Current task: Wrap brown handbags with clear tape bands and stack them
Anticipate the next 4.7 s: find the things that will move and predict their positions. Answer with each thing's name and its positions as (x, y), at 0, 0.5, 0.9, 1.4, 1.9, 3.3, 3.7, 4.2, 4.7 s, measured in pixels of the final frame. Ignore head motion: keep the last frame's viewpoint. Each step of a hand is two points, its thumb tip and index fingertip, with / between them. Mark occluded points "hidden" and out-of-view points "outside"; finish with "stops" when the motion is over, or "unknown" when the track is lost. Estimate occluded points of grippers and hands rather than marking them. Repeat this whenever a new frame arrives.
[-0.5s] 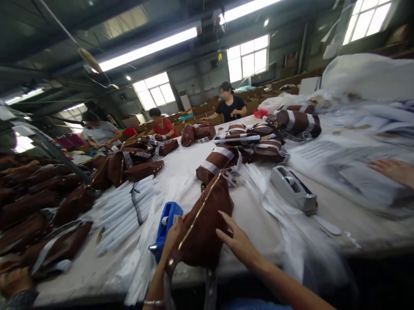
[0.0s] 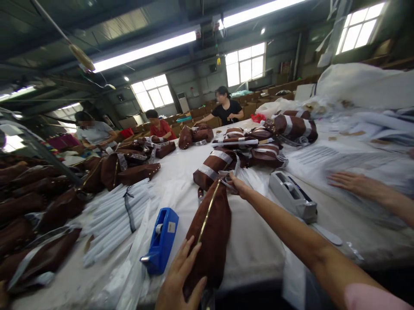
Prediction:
brown handbag with gold zipper and studded strap: (207, 237) (206, 234) (205, 231) (206, 219) (209, 225) (209, 255) (212, 251) (203, 226) (201, 223)
left hand: (200, 276)/(198, 246) (191, 221)/(189, 203) (218, 155)/(218, 155) (220, 164)/(219, 163) (223, 172)/(222, 169) outside/(142, 281) outside/(152, 260) (149, 248)/(150, 231) outside

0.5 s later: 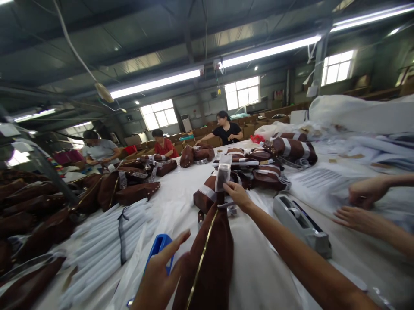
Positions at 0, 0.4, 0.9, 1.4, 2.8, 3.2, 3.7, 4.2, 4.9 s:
brown handbag with gold zipper and studded strap: (206, 270) (205, 267) (207, 250) (210, 259) (211, 302) (213, 296) (203, 261) (202, 257) (191, 271)
left hand: (190, 254)/(189, 231) (219, 179)/(219, 178) (221, 187)/(220, 186) (224, 195)/(224, 192) outside outside/(144, 307) (142, 289)/(144, 266) outside outside

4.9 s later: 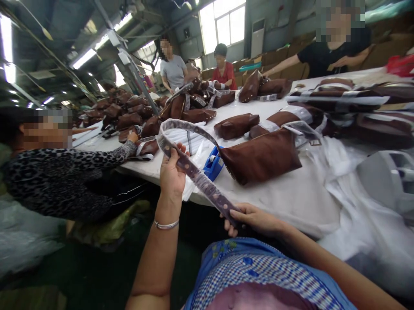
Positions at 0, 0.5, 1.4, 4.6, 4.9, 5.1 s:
brown handbag with gold zipper and studded strap: (260, 157) (263, 159) (257, 156) (267, 168) (255, 155) (255, 157)
left hand: (175, 148)/(174, 145) (217, 167)/(221, 164) (283, 174)/(285, 179) (271, 86)/(269, 80) (303, 220)/(293, 192) (288, 216)/(293, 201)
right hand: (230, 213)/(224, 220) (250, 219)/(240, 224) (291, 221)/(278, 222) (344, 171)/(329, 174) (305, 159)/(293, 163) (302, 163)/(292, 166)

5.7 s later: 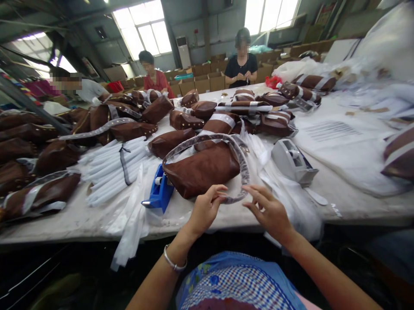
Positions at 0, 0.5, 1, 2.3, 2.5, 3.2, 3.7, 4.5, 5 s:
left hand: (225, 196)/(227, 190) (243, 186)/(248, 192) (256, 196)/(258, 184) (250, 206)/(255, 206) (247, 212)/(250, 201) (243, 205)/(246, 205) (243, 205)/(244, 199) (229, 200)/(237, 199) (227, 194)/(234, 199)
right hand: (245, 199)/(245, 184) (250, 205)/(249, 202) (259, 201)/(263, 210) (252, 213)/(245, 199) (249, 220)/(245, 203) (244, 224)/(237, 201) (244, 211)/(239, 198) (240, 212)/(234, 196) (239, 219)/(230, 202)

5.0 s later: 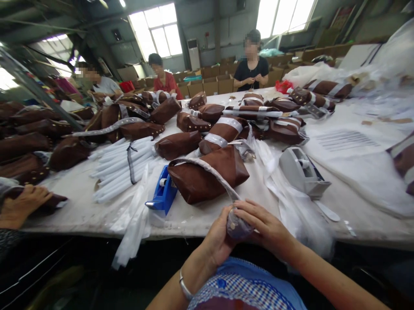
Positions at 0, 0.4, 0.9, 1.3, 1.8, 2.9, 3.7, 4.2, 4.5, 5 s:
brown handbag with gold zipper and studded strap: (207, 175) (210, 177) (208, 175) (208, 176) (208, 175) (209, 168) (217, 176) (219, 181) (221, 185) (217, 184)
left hand: (231, 202)/(238, 208) (230, 204)/(240, 200) (222, 190)/(231, 192) (221, 190)/(225, 190) (227, 191)/(220, 184) (205, 108)/(203, 115) (199, 110)/(200, 112) (201, 113)/(212, 117) (201, 128)/(212, 127) (197, 145)/(198, 141)
right hand: (242, 230)/(235, 212) (235, 218)/(232, 211) (233, 216)/(229, 193) (233, 213)/(229, 201) (233, 197)/(229, 186) (212, 127)/(211, 102) (201, 125)/(200, 117) (213, 127)/(211, 124) (214, 135)/(213, 135) (260, 158)/(254, 166)

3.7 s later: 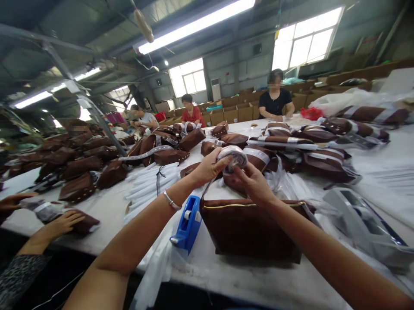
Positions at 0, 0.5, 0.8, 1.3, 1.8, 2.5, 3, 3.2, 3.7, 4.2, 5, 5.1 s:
brown handbag with gold zipper and studded strap: (254, 228) (258, 237) (259, 240) (253, 236) (253, 236) (247, 239) (248, 245) (248, 244) (260, 242) (261, 246) (257, 240) (256, 239)
left hand: (234, 158)/(232, 156) (239, 166)/(245, 164) (237, 176)/(245, 172) (231, 190)/(229, 183) (235, 195)/(234, 188) (243, 200)/(242, 196) (255, 205)/(251, 204) (254, 204)/(250, 203) (249, 192)/(249, 187) (255, 201)/(258, 192) (254, 190)/(252, 191) (256, 191)/(253, 193)
right hand: (234, 170)/(232, 159) (248, 175)/(244, 168) (249, 181)/(245, 177) (304, 211)/(296, 217) unknown

